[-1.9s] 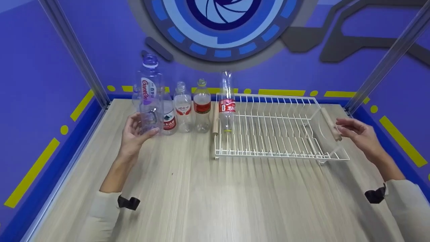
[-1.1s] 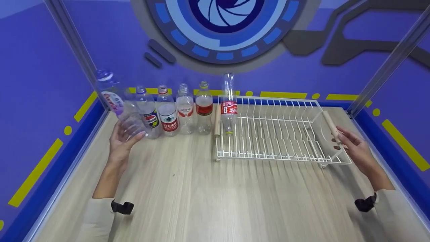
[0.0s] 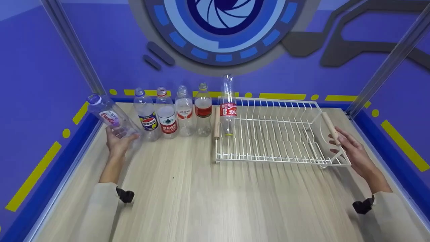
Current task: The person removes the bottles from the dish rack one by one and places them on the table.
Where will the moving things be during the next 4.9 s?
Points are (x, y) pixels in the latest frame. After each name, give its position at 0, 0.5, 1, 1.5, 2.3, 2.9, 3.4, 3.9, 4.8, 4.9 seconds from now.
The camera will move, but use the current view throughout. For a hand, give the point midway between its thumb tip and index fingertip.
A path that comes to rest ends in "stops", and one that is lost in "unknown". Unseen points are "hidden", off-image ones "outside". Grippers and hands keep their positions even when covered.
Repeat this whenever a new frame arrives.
clear Ganten water bottle with purple neck: (114, 121) (127, 119) stops
left hand: (131, 131) (137, 135) (139, 135) (137, 139) (158, 151) (188, 146) (211, 139) (221, 141) stops
right hand: (338, 135) (337, 136) (338, 136) (338, 136) (338, 136) (338, 136) (338, 136) (338, 136) (345, 123) (344, 119)

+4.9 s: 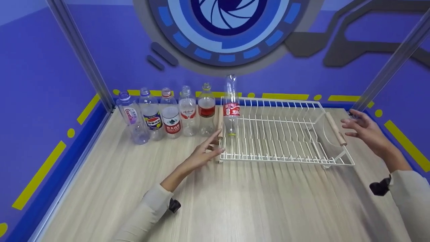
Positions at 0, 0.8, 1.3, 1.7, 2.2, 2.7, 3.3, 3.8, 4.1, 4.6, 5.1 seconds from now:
clear Coca-Cola bottle with yellow neck ring: (232, 108) (232, 108) (232, 108) (232, 108) (232, 107) (233, 110) (245, 108) (257, 114) (261, 113) (264, 116) (258, 128)
right hand: (348, 119) (304, 103) (263, 116) (241, 117) (234, 122) (238, 123) (258, 116) (272, 115) (278, 114) (284, 120) (279, 130)

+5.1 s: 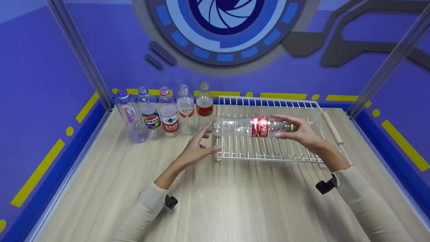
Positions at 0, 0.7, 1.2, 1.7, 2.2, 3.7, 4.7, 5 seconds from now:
clear Coca-Cola bottle with yellow neck ring: (255, 127) (251, 137) (250, 139) (238, 135) (216, 120) (115, 103) (94, 124) (96, 127)
left hand: (219, 136) (224, 142) (224, 144) (214, 141) (193, 133) (136, 126) (116, 137) (117, 139)
right hand: (276, 129) (272, 138) (274, 139) (296, 129) (333, 123) (337, 136) stops

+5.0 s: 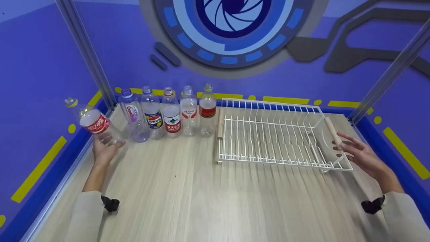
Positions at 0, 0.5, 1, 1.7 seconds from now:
clear Coca-Cola bottle with yellow neck ring: (98, 125) (108, 124) (113, 121) (114, 122)

